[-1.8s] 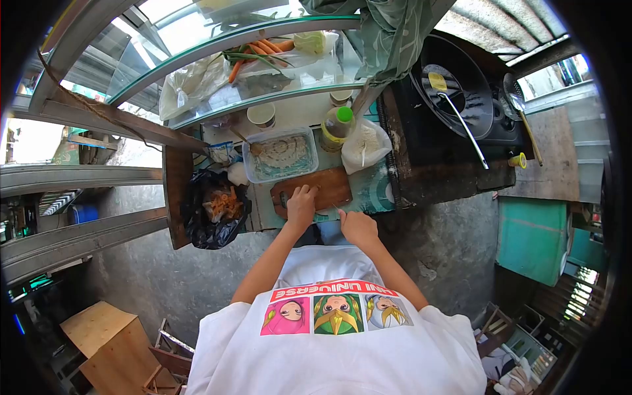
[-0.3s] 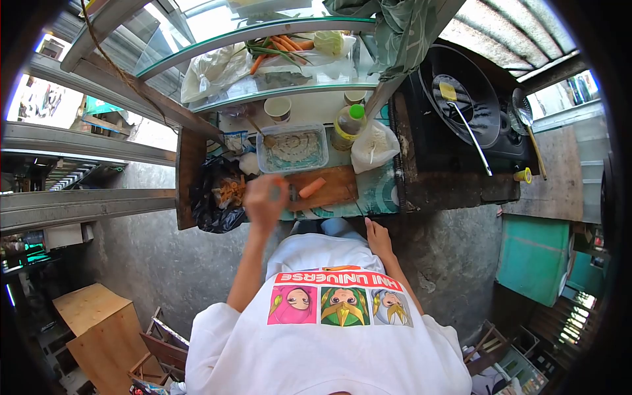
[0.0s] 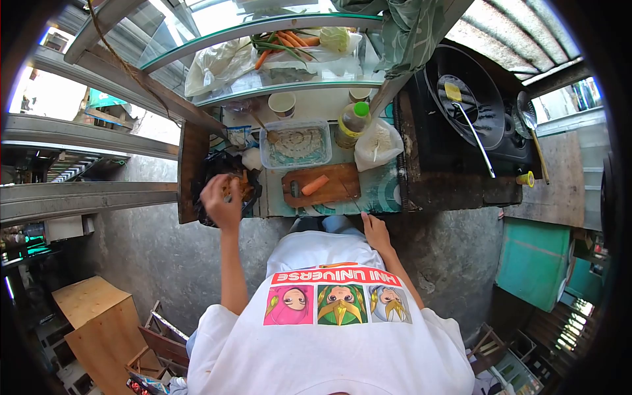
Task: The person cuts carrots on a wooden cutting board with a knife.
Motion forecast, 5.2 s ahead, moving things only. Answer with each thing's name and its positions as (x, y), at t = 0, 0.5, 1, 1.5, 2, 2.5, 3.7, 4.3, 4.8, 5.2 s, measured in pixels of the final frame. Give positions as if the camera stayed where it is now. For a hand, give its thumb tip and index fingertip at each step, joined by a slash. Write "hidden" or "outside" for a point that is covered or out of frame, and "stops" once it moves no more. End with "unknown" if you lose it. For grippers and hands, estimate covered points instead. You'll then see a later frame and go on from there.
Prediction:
kitchen knife with dark handle: (359, 207) (363, 211) (363, 209) (350, 208) (349, 206) (343, 199) (356, 200) (364, 209) (360, 200) (343, 201)
peeled carrot: (315, 185) (317, 184) (323, 187) (324, 189) (324, 187) (323, 185) (328, 184) (314, 188) (314, 188) (321, 189)
left hand: (234, 180)/(226, 176) (311, 194)/(306, 181) (329, 191)/(325, 179) (324, 194)/(326, 184) (323, 192)/(329, 187) (323, 191)/(328, 186) (336, 188)/(335, 176) (302, 185)/(292, 182) (300, 197)/(294, 184) (319, 197)/(315, 187)
right hand: (364, 213)/(364, 224) (369, 217)/(369, 229) (366, 215)/(367, 227) (354, 212)/(360, 224) (354, 208)/(361, 223) (349, 203)/(358, 218) (364, 212)/(363, 225) (372, 220)/(373, 235) (365, 214)/(367, 213) (348, 211)/(353, 211)

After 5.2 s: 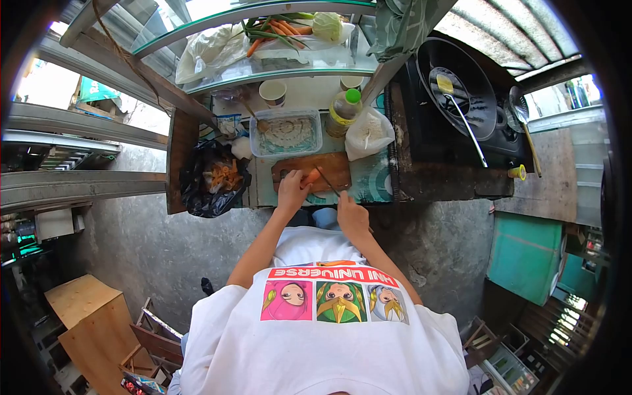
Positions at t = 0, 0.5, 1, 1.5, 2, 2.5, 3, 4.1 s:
kitchen knife with dark handle: (334, 190) (334, 185) (335, 185) (330, 183) (325, 176) stops
left hand: (310, 186)/(305, 176) (312, 184)/(312, 170) (311, 186)/(311, 171) (313, 178)/(324, 167) (318, 169)/(315, 172) (315, 171)/(313, 175) (313, 169)/(311, 171) (308, 193)/(315, 164)
right hand: (339, 200)/(344, 200) (337, 201)/(337, 189) (337, 200)/(338, 191) (334, 198)/(336, 190) (330, 189)/(330, 184) (331, 192)/(330, 181) (328, 190)/(327, 177) (327, 189)/(328, 185)

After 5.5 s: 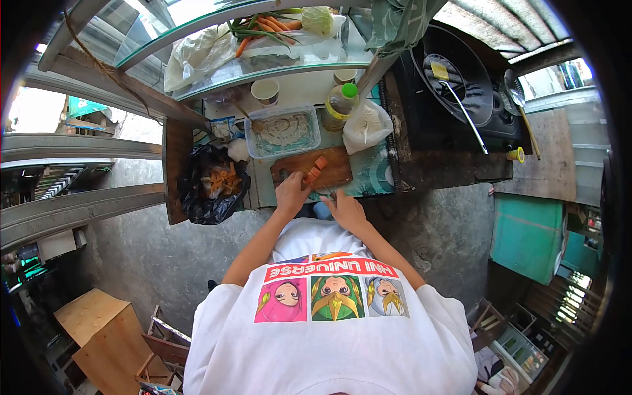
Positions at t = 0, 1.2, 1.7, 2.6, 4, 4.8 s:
kitchen knife with dark handle: (319, 195) (321, 186) (320, 187) (355, 190) (343, 194) (342, 193)
left hand: (310, 185)/(304, 177) (307, 182)/(305, 179) (309, 183)/(305, 175) (324, 176)/(328, 165) (323, 179)/(316, 174) (321, 175)/(319, 174)
right hand: (328, 196)/(338, 200) (324, 188)/(334, 202) (324, 191)/(335, 203) (362, 199)/(361, 216) (348, 199)/(352, 211) (349, 195)/(356, 211)

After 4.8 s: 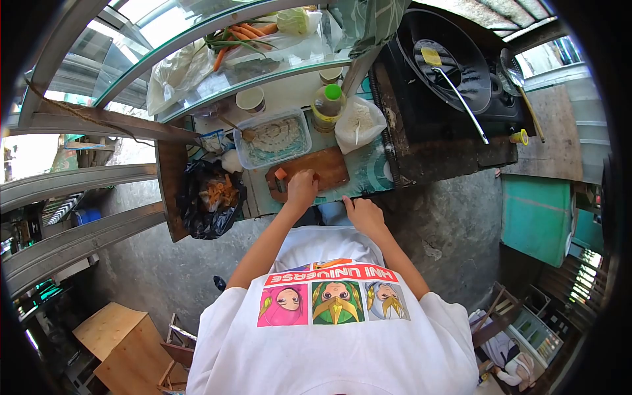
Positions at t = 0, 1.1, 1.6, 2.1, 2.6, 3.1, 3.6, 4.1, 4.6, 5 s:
kitchen knife with dark handle: (339, 196) (337, 187) stops

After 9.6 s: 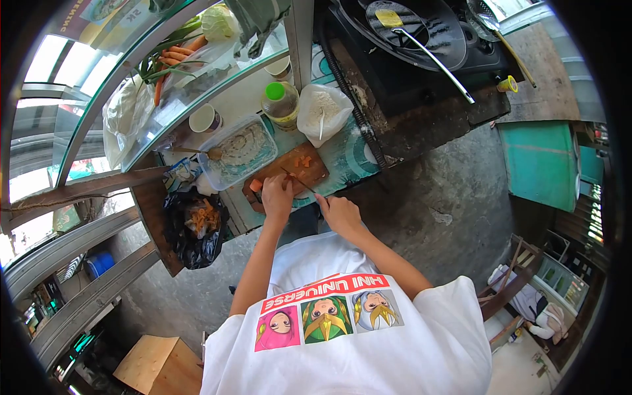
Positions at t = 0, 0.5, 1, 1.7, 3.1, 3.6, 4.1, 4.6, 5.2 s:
kitchen knife with dark handle: (307, 188) (308, 188) (309, 189) (310, 193) (306, 191) (314, 177) (325, 181) (335, 185) (319, 202)
left hand: (289, 182)/(285, 176) (291, 181)/(288, 175) (289, 184)/(283, 177) (291, 182)/(289, 177) (289, 183)/(285, 179) (287, 176)/(283, 173) (292, 181)/(284, 174) (315, 184)/(306, 168) (290, 184)/(283, 175)
right hand: (317, 196)/(330, 210) (316, 194)/(324, 211) (318, 197)/(331, 210) (315, 199)/(326, 214) (312, 198)/(323, 210) (324, 186)/(332, 210) (335, 193)/(348, 198) (347, 198)/(359, 206) (330, 204)/(343, 223)

